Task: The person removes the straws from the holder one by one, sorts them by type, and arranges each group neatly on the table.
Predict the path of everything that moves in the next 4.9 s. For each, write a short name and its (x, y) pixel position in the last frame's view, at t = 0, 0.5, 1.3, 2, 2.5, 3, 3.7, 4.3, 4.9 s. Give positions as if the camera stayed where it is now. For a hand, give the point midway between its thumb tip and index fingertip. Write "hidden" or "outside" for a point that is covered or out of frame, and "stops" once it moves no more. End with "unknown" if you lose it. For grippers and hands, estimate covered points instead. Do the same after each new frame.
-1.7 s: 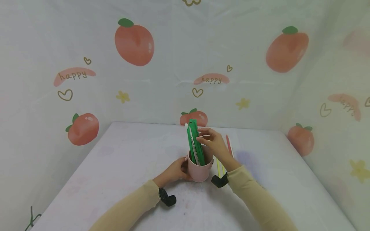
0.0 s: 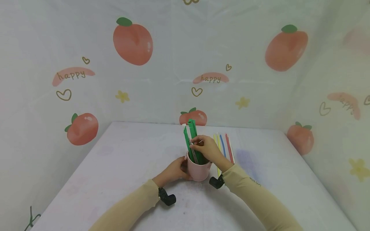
white paper-wrapped straw: (191, 145) (192, 145) (198, 139) (220, 120) (235, 118) (240, 130) (240, 151) (238, 158) (237, 158)
right hand: (189, 145) (190, 145) (197, 133) (222, 109) (238, 106) (242, 118) (239, 140) (236, 148) (235, 149)

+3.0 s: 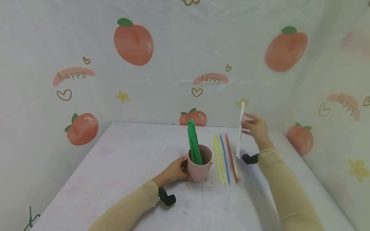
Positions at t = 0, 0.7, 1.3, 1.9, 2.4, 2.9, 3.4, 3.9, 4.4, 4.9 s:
white paper-wrapped straw: (241, 130) (240, 151) (238, 158) (237, 157) (239, 157) (238, 157) (237, 158) (237, 152) stops
right hand: (242, 118) (239, 140) (236, 149) (235, 149) (235, 149) (235, 150) (235, 150) (237, 145) (233, 127) (214, 127)

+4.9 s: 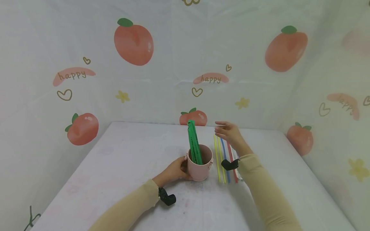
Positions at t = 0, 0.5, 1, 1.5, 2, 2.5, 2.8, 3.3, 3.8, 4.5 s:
green wrapped straw: hidden (197, 142) (197, 142) (197, 142) (197, 142) (199, 142) (201, 139) (206, 132) (216, 120) (231, 121)
right hand: (215, 126) (202, 132) (196, 137) (195, 140) (195, 141) (197, 139) (199, 137) (205, 125) (217, 110) (232, 111)

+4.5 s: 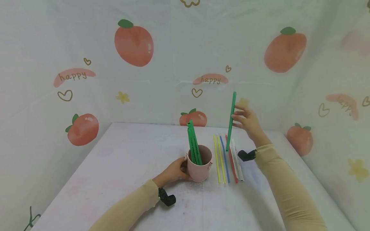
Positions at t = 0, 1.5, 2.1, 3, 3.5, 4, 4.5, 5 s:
green wrapped straw: (231, 121) (243, 158) stops
right hand: (232, 111) (241, 148) (240, 151) stops

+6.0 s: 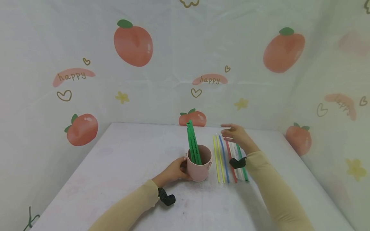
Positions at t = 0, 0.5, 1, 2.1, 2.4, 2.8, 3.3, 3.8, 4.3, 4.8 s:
green wrapped straw: (195, 142) (195, 142) (195, 142) (195, 143) (196, 142) (199, 140) (206, 133) (218, 120) (234, 119) (242, 128)
right hand: (221, 130) (206, 131) (197, 138) (193, 145) (194, 144) (197, 141) (203, 129) (217, 114) (233, 112) (242, 121)

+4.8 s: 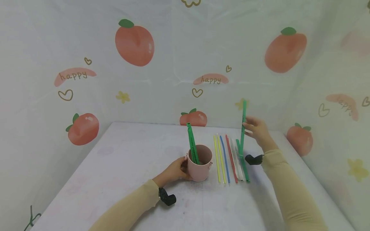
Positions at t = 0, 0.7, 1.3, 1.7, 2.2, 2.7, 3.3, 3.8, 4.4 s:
green wrapped straw: (243, 128) (248, 145) (249, 155) (250, 159) stops
right hand: (243, 121) (248, 136) (248, 146) (248, 151) (246, 153) stops

